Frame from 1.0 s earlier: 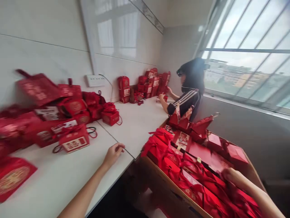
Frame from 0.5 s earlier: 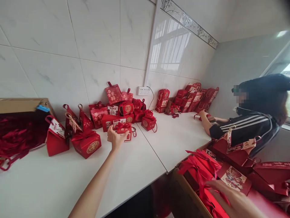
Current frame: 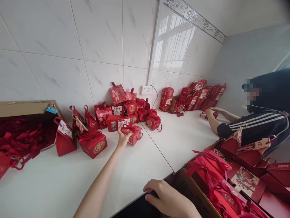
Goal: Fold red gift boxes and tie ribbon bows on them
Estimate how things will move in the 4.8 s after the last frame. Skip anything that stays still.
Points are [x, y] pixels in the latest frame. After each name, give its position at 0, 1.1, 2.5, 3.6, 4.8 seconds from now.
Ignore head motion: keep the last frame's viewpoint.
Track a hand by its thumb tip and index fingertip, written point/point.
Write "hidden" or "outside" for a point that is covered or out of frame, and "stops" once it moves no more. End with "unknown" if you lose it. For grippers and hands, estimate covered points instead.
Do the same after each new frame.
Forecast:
small red gift box with ribbon bow and gold label: [132, 134] [154, 150] [154, 151] [153, 151] [156, 152]
left hand: [131, 131]/[124, 126] [147, 135]/[149, 134] [153, 145]/[153, 147] [149, 144]/[147, 146] [155, 146]/[155, 148]
right hand: [148, 197]/[142, 193] [171, 154]/[164, 159] [148, 164]/[153, 173] [158, 142]/[160, 147] [148, 164]/[151, 172]

